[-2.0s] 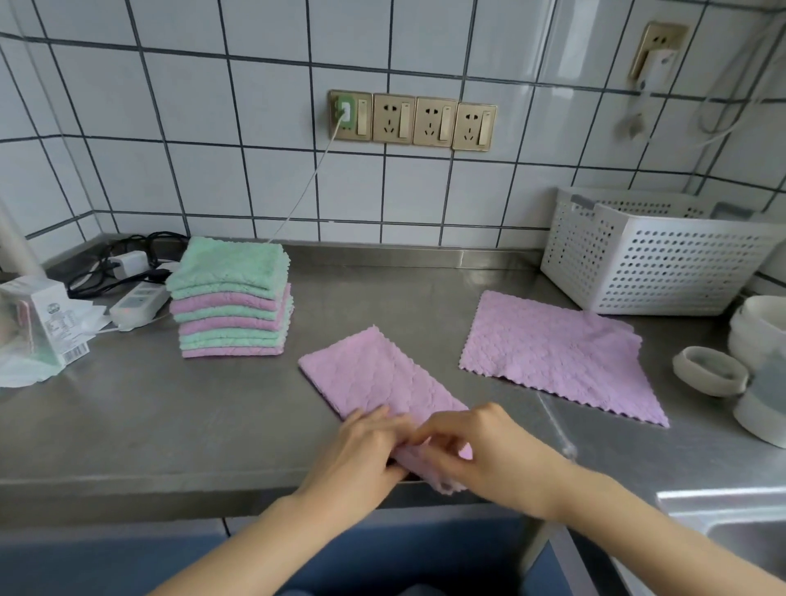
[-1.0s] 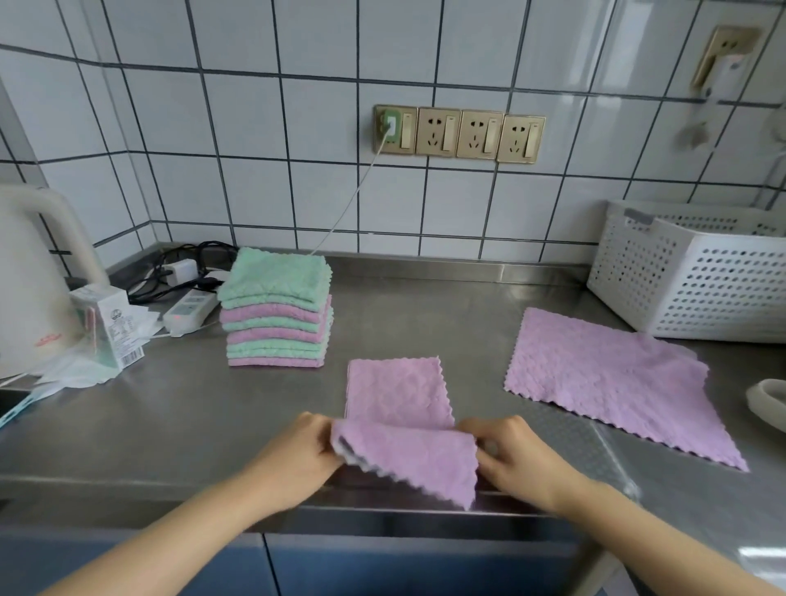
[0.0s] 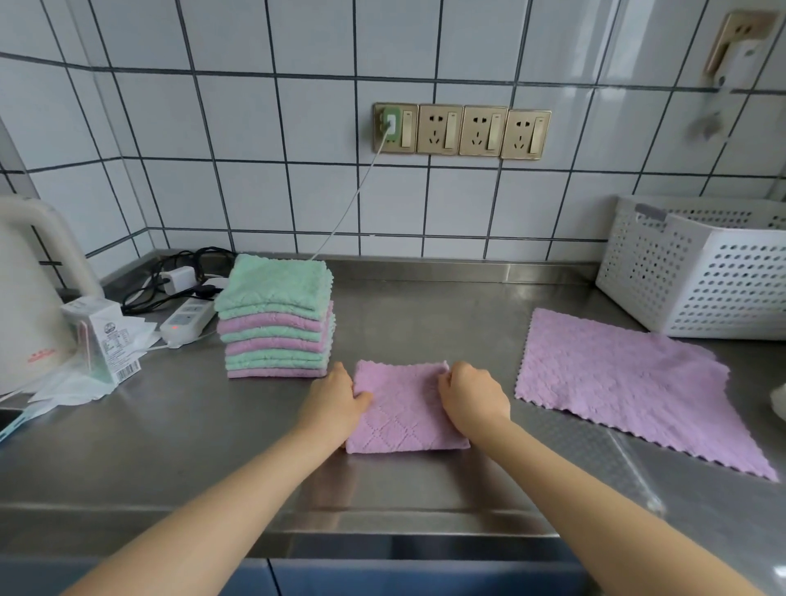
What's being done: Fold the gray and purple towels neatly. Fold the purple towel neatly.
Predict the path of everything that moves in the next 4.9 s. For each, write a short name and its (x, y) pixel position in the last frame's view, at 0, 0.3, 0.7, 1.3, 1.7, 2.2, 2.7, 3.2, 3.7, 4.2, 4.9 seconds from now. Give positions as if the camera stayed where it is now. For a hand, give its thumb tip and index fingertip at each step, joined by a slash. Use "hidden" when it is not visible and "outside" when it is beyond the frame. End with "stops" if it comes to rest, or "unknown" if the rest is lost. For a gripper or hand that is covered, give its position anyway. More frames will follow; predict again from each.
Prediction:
purple towel: (403, 408) (403, 412) (403, 410) (395, 370) (288, 230) (267, 268) (276, 277) stops
purple towel with gray back: (632, 381) (632, 381) (632, 381) (632, 381) (632, 381) (632, 381) (632, 381) (632, 381) (591, 376) (572, 365) (457, 421)
left hand: (368, 389)/(347, 386) (389, 407)/(381, 385) (367, 395)/(358, 362) (368, 353)/(346, 301) (250, 224)/(231, 190) (232, 268)/(234, 249) (235, 283)/(239, 268) (421, 354)/(431, 329) (595, 425)/(592, 387) (529, 375)/(529, 373) (383, 294)/(368, 312)
right hand: (452, 368)/(459, 382) (437, 384)/(439, 381) (442, 396)/(443, 364) (429, 356)/(431, 321) (329, 219)/(339, 183) (306, 247)/(300, 230) (314, 283)/(325, 264) (514, 386)/(503, 364) (724, 469)/(712, 452) (713, 365)/(691, 357) (618, 310)/(637, 338)

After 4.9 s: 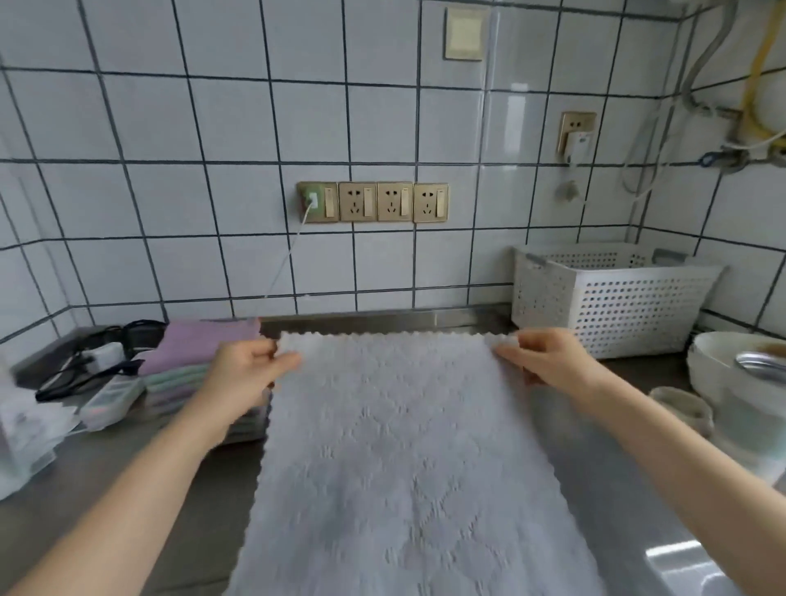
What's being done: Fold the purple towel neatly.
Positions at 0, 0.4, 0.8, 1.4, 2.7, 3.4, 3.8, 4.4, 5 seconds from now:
purple towel with gray back: (405, 467) (378, 455) (386, 447) (386, 444) (376, 459) (375, 449) (369, 443) (366, 441) (372, 435)
left hand: (301, 355)/(285, 373) (279, 361)/(280, 362) (367, 466)/(360, 426) (334, 525)/(308, 511) (273, 429)/(263, 446) (269, 436)/(262, 443) (391, 505)/(381, 455) (375, 511)/(370, 483) (422, 498)/(417, 451)
right hand: (493, 348)/(510, 369) (448, 352)/(454, 342) (394, 448)/(395, 416) (410, 510)/(420, 461) (454, 405)/(454, 413) (452, 401)/(458, 410) (437, 479)/(421, 465) (457, 477)/(451, 471) (466, 467)/(453, 469)

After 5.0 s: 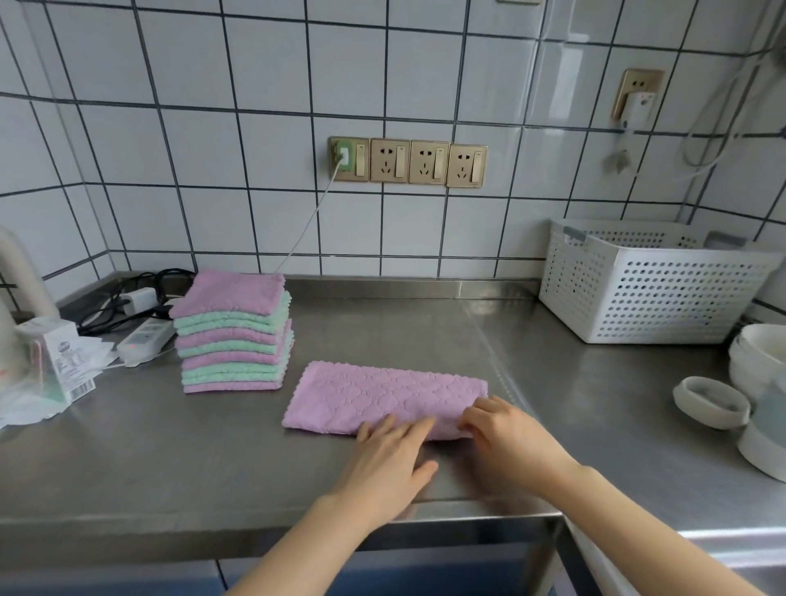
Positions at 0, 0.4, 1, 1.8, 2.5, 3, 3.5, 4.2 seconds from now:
purple towel with gray back: (387, 398) (416, 447) (390, 444) (379, 411) (377, 411) (370, 394) (227, 245) (231, 298)
left hand: (434, 458)/(433, 413) (384, 468)/(427, 455) (337, 460)/(366, 454) (342, 397)/(330, 394) (358, 414)/(346, 374) (349, 389)/(309, 343) (201, 239)/(186, 203) (213, 296)/(219, 274)
right hand: (481, 435)/(467, 435) (480, 433)/(457, 422) (432, 465)/(434, 476) (430, 384)/(434, 394) (411, 403)/(412, 374) (406, 374)/(430, 348) (269, 243)/(275, 225) (259, 292)/(266, 280)

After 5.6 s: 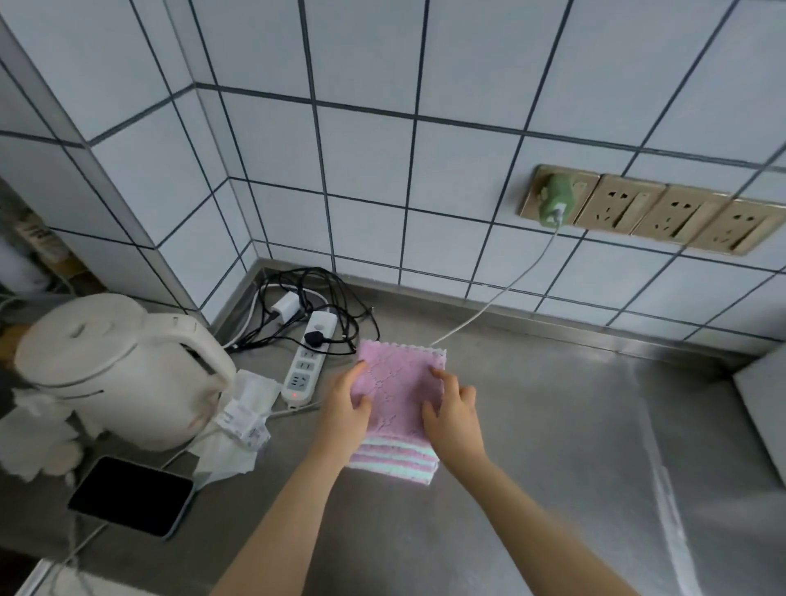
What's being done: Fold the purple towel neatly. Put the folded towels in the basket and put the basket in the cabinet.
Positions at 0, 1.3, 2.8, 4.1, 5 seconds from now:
purple towel with gray back: (398, 388) (369, 383) stops
white perforated plastic basket: (766, 412) (766, 412) outside (704, 428) (628, 432)
left hand: (366, 396)/(367, 364) outside outside (664, 367)/(658, 359) (561, 384)/(560, 359)
right hand: (429, 402)/(433, 371) outside outside outside outside

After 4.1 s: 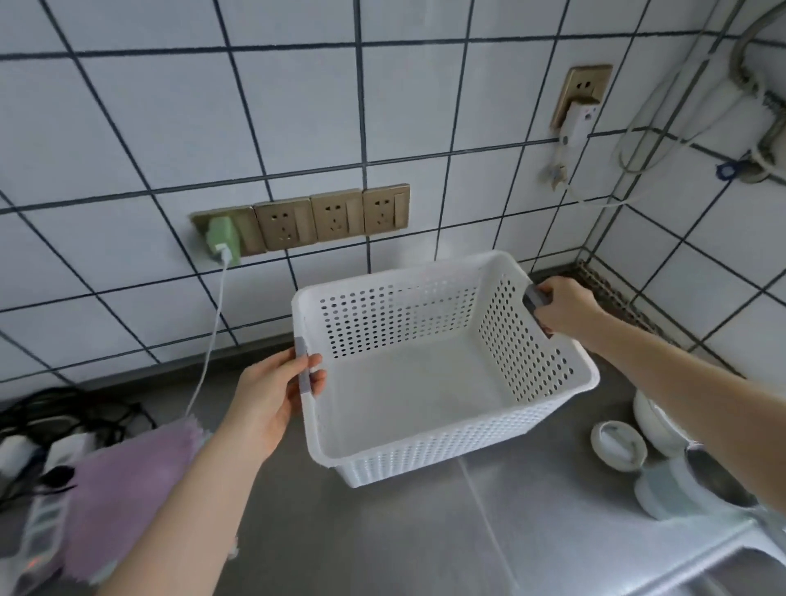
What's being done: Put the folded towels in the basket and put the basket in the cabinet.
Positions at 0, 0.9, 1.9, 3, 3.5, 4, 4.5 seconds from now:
purple towel with gray back: (129, 492) (129, 492) (161, 486) (160, 533) (142, 497) (31, 449) (295, 328)
stack of folded green and purple towels: (133, 504) (133, 504) (177, 507) (177, 528) (160, 513) (74, 459) (305, 345)
white perforated plastic basket: (430, 369) (388, 397) (398, 394) stops
left hand: (316, 359)/(320, 351) (271, 407)/(270, 382) (101, 495)/(99, 511) (115, 551)/(136, 525) (102, 507)/(144, 509) outside/(53, 450) (266, 347)/(290, 346)
right hand: (534, 298)/(537, 303) (479, 331)/(487, 323) (151, 471)/(206, 478) (166, 532)/(192, 513) (156, 502)/(174, 510) (119, 445)/(144, 445) (335, 338)/(320, 348)

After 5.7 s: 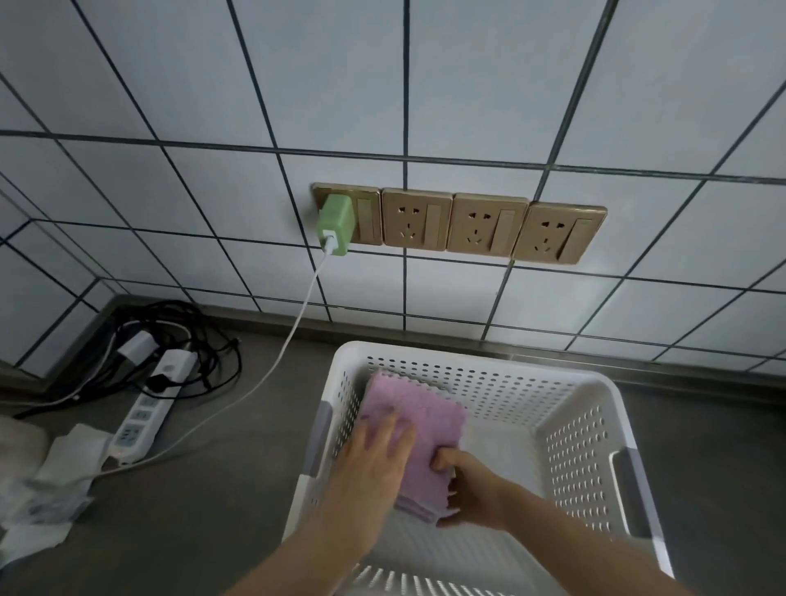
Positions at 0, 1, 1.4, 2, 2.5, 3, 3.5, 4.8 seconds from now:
purple towel with gray back: (415, 433) (418, 446) (421, 468) outside stops
stack of folded green and purple towels: (413, 447) (416, 453) (415, 469) (399, 581) stops
white perforated plastic basket: (476, 479) (476, 479) (476, 479) (460, 474) (451, 521) (333, 585) outside outside
left hand: (382, 482)/(407, 419) (425, 469)/(433, 382) (438, 519)/(449, 414) (331, 431)/(331, 422) (293, 493)/(286, 514) (141, 585)/outside outside unknown
right hand: (433, 479)/(430, 486) (484, 441)/(494, 409) (632, 479)/(626, 444) (619, 476)/(616, 470) (634, 492)/(616, 481) (534, 546)/(524, 519) outside outside

